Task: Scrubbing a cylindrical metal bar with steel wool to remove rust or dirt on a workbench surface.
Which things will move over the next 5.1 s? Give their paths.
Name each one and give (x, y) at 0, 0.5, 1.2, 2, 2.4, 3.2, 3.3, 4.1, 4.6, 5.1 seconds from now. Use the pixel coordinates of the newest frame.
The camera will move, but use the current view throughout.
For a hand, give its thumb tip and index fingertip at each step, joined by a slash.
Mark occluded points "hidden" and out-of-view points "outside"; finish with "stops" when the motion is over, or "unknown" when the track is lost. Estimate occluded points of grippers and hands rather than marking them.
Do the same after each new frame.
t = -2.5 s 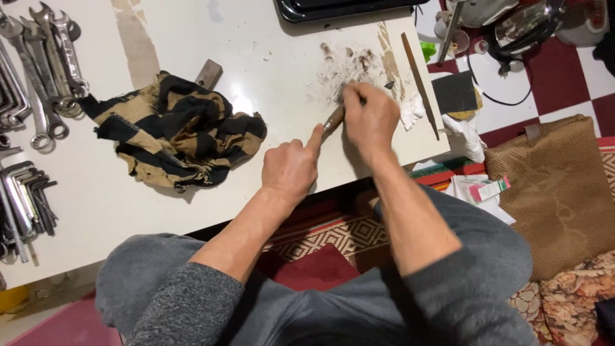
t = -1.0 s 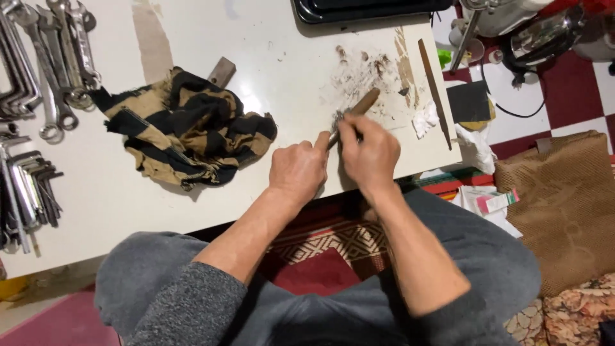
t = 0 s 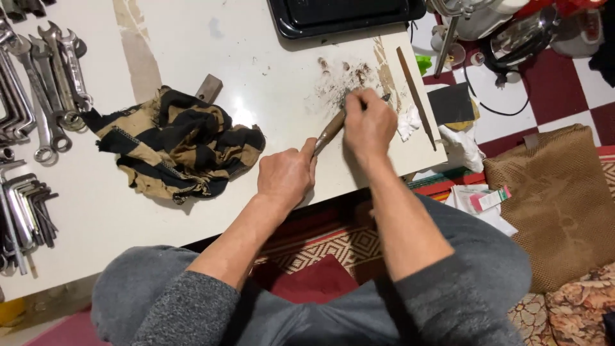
rusty cylindrical metal bar: (321, 141) (318, 141) (316, 141) (316, 140) (312, 137) (311, 135) (312, 134) (310, 130) stops
steel wool pad: (348, 98) (341, 110) (351, 104) (363, 91) (347, 106) (327, 113) (327, 111) (324, 117) (347, 96) (353, 96)
left hand: (312, 158)/(311, 143) (311, 158)/(309, 141) (309, 156)/(309, 141) (307, 153)/(308, 143) (307, 150)/(305, 141) (313, 144)/(309, 138) (314, 143)/(309, 137) (315, 140)/(310, 135) (316, 140)/(310, 135) (309, 135)/(307, 136)
right hand: (346, 100)/(344, 102) (339, 113)/(338, 118) (347, 105)/(347, 108) (349, 108)/(346, 110) (342, 109)/(339, 110) (330, 109)/(329, 109) (329, 107)/(329, 107) (322, 127)/(324, 127) (348, 90)/(348, 92) (355, 92)/(355, 90)

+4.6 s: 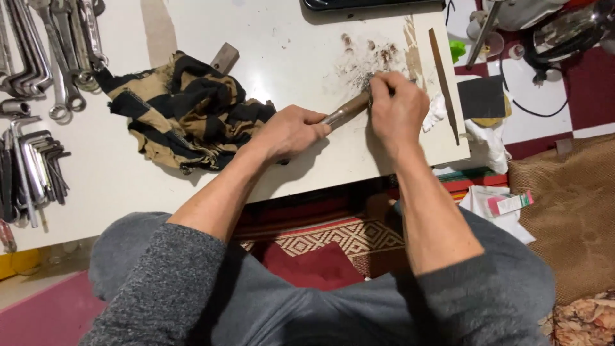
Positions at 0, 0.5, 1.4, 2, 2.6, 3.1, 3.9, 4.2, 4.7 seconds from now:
steel wool pad: (371, 86) (377, 86) (379, 82) (370, 83) (358, 83) (341, 97) (370, 123) (397, 85) (369, 83)
left hand: (334, 128)/(328, 123) (328, 122)/(325, 124) (323, 119)/(321, 120) (313, 113)/(301, 123) (321, 114)/(303, 125) (322, 113)/(305, 124) (317, 121)/(309, 122) (317, 122)/(310, 127) (318, 121)/(312, 129)
right hand: (373, 79)/(372, 82) (380, 82)/(380, 81) (384, 84)/(384, 75) (373, 80)/(371, 76) (364, 77)/(360, 76) (344, 101)/(341, 97) (358, 129)/(370, 110) (394, 96)/(406, 66) (374, 82)/(370, 75)

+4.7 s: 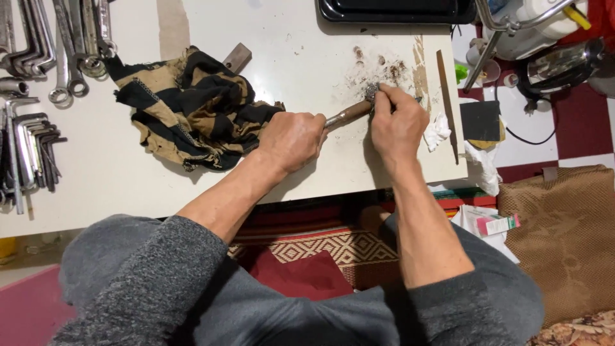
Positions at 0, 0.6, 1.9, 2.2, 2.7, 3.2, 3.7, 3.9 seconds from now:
steel wool pad: (374, 94) (350, 102) (340, 113) (341, 113) (373, 106) (360, 97) (351, 103) (359, 98)
right hand: (379, 94)/(376, 86) (359, 98)/(355, 99) (343, 112)/(344, 109) (345, 123)/(344, 117) (373, 112)/(373, 102) (364, 91)/(363, 90) (354, 104)/(351, 101) (363, 95)/(360, 93)

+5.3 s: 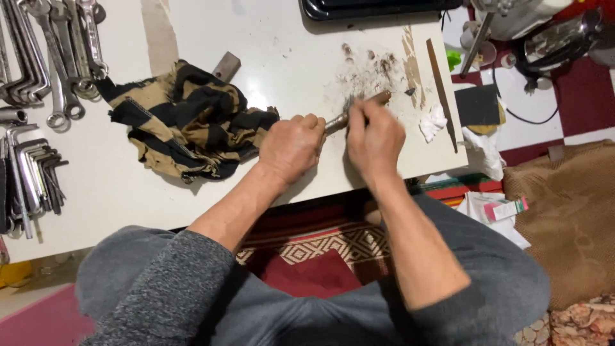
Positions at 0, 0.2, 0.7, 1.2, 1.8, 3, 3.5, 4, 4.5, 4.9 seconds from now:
steel wool pad: (353, 107) (359, 97) (364, 104) (375, 92) (380, 93) (386, 89) (377, 109) (364, 110) (377, 93) (377, 86)
right hand: (354, 107)/(352, 110) (368, 87)/(364, 89) (366, 110)/(362, 112) (380, 90)/(379, 87) (383, 90)/(381, 89) (382, 87)/(384, 82) (373, 113)/(380, 102) (362, 115)/(363, 109) (377, 92)/(377, 97) (382, 85)/(382, 81)

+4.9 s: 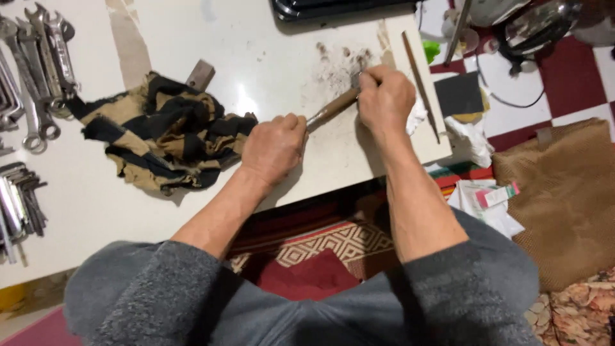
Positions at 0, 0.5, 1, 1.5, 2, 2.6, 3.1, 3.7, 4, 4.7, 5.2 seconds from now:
steel wool pad: (358, 81) (331, 101) (364, 88) (365, 88) (371, 79) (355, 88) (340, 97) (362, 86) (368, 91) (360, 92) (339, 98)
left hand: (301, 135)/(297, 133) (301, 130)/(298, 131) (304, 129)/(302, 131) (306, 126)/(304, 129) (304, 126)/(301, 130) (305, 126)/(302, 128) (307, 125)/(304, 126) (308, 125)/(306, 127) (309, 125)/(306, 126) (311, 134)/(305, 132) (293, 135)/(305, 116)
right hand: (363, 79)/(363, 75) (334, 107)/(331, 101) (365, 86)/(367, 88) (365, 88)/(367, 88) (374, 78)/(374, 78) (357, 84)/(360, 90) (339, 101)/(342, 98) (369, 84)/(363, 77) (371, 89)/(368, 81) (365, 101)/(365, 81) (340, 107)/(342, 95)

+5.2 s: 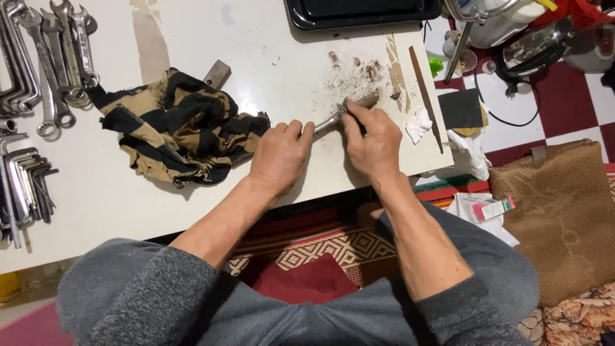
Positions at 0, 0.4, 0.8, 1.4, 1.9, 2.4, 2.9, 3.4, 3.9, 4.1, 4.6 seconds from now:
steel wool pad: (345, 109) (344, 107) (356, 102) (366, 109) (374, 90) (354, 103) (370, 90) (361, 100) (355, 103) (343, 110) (360, 98)
right hand: (346, 117)/(348, 106) (346, 110)/(346, 107) (360, 95)/(359, 103) (362, 114)/(362, 114) (372, 89)/(373, 94) (356, 105)/(352, 109) (372, 86)/(371, 89) (359, 102)/(361, 101) (358, 97)/(359, 102) (343, 112)/(341, 114) (361, 92)/(364, 97)

